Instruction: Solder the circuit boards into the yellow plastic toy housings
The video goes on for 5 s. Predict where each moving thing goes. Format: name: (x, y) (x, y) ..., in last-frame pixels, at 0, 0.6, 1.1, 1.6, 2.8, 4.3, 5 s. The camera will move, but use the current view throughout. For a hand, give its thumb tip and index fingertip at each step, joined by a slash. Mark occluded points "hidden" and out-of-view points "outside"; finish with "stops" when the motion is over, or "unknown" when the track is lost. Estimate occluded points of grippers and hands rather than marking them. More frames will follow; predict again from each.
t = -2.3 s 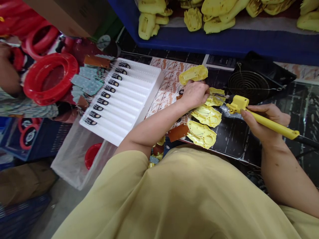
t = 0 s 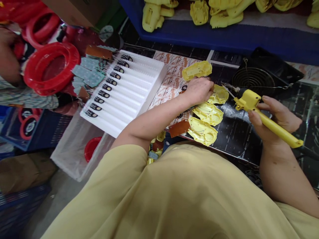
yellow soldering gun: (259, 114) (268, 119) (267, 111) (266, 105) (211, 115) (238, 162) (236, 159)
yellow toy housing: (202, 131) (202, 131) (198, 132) (189, 130) (194, 120) (199, 121) (199, 121)
yellow toy housing: (208, 114) (208, 114) (213, 111) (205, 111) (213, 102) stops
yellow toy housing: (217, 94) (201, 92) stops
green circuit board: hidden (191, 113) (193, 115) (188, 110) (191, 98) stops
left hand: (208, 92)/(211, 92) (186, 138)/(197, 115) (185, 122)/(201, 109) (183, 117)/(192, 105) (185, 119)/(188, 121) (191, 120)/(191, 123) (192, 121)/(192, 123)
right hand: (244, 112)/(258, 97) (253, 114)/(265, 103) unknown

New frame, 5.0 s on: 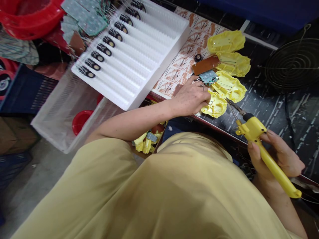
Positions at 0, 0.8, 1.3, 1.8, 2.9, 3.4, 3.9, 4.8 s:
yellow soldering gun: (260, 145) (277, 146) (284, 151) (285, 155) hidden hidden (299, 133) hidden
yellow toy housing: (214, 104) (212, 101) (212, 101) (215, 104) (162, 134) (142, 121) hidden hidden
yellow toy housing: (230, 87) (230, 87) (230, 87) (233, 87) (168, 113) hidden hidden hidden
yellow toy housing: (233, 64) (233, 64) (233, 64) (237, 63) (162, 104) hidden hidden hidden
yellow toy housing: (226, 42) (226, 42) (226, 42) (226, 42) (226, 42) (226, 42) (226, 42) (227, 96)
brown circuit board: hidden (200, 81) (205, 80) (207, 80) (144, 115) (132, 120) hidden hidden
green circuit board: (208, 77) (208, 77) (216, 76) (217, 79) hidden hidden hidden hidden
brown circuit board: (206, 64) (211, 60) (215, 60) (220, 61) hidden hidden hidden hidden
left hand: (207, 103)/(205, 106) (192, 88)/(215, 62) (202, 88)/(219, 68) (201, 90)/(218, 77) (155, 132)/(157, 105) (140, 128)/(136, 118) (171, 134)/(175, 133) (216, 96)/(228, 86)
right hand: (247, 138)/(263, 131) (265, 139)/(286, 134) (271, 143)/(290, 139) (271, 148)/(287, 145) unknown

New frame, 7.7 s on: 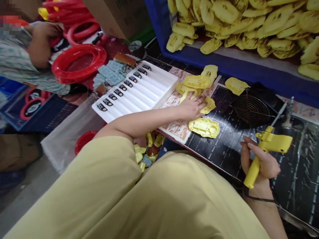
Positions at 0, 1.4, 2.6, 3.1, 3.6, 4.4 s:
yellow soldering gun: (264, 149) (231, 144) hidden hidden (243, 145) (239, 147)
yellow toy housing: (204, 127) (208, 139) (206, 142) stops
yellow toy housing: (204, 105) (205, 121) stops
yellow toy housing: hidden (206, 92) (201, 102) stops
green circuit board: hidden hidden hidden (119, 78) (120, 80) (151, 95)
left hand: (204, 113)/(208, 104) (202, 88)/(210, 84) (116, 82)/(114, 80) (112, 81)/(108, 83) (106, 60)/(106, 67) (149, 74)/(145, 76)
right hand: (240, 144)/(243, 143) (216, 148)/(216, 144) unknown

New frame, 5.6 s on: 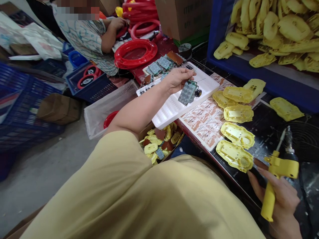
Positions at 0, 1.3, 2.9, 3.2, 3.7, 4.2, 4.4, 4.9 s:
yellow soldering gun: (275, 175) (291, 232) hidden (291, 219) (289, 224) (276, 220) (271, 219) (281, 216)
left hand: (195, 71)/(192, 75) (231, 149)/(230, 152) (233, 151)/(229, 151) (232, 150)/(229, 150) (234, 151)/(233, 150) (229, 152)/(226, 153) stops
right hand: (251, 165)/(259, 160) (269, 213)/(275, 201) unknown

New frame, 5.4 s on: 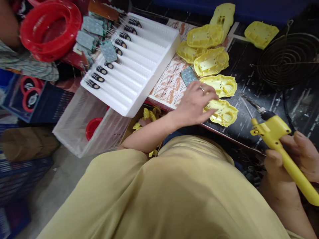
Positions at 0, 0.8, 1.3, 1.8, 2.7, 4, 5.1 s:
yellow soldering gun: (279, 143) (262, 89) (246, 82) (245, 87) (245, 88) (271, 112) (289, 122)
yellow toy housing: (219, 86) (219, 86) (217, 85) (219, 83) (220, 82) (227, 91) (225, 90)
green circuit board: hidden (192, 105) (203, 99) stops
green circuit board: (189, 76) (189, 76) (189, 81) (191, 87) (195, 97) hidden (200, 94)
left hand: (212, 104)/(211, 101) (191, 92)/(190, 95) (187, 102)/(195, 105) (195, 82)/(198, 83) (204, 81)/(209, 74) (215, 87)/(218, 90) (216, 78)/(219, 78)
right hand: (261, 148)/(289, 136) (234, 104)/(240, 100) (226, 98)/(228, 93) (227, 99)/(227, 95) (227, 99)/(226, 96) (254, 113)/(263, 112) (272, 119)/(284, 118)

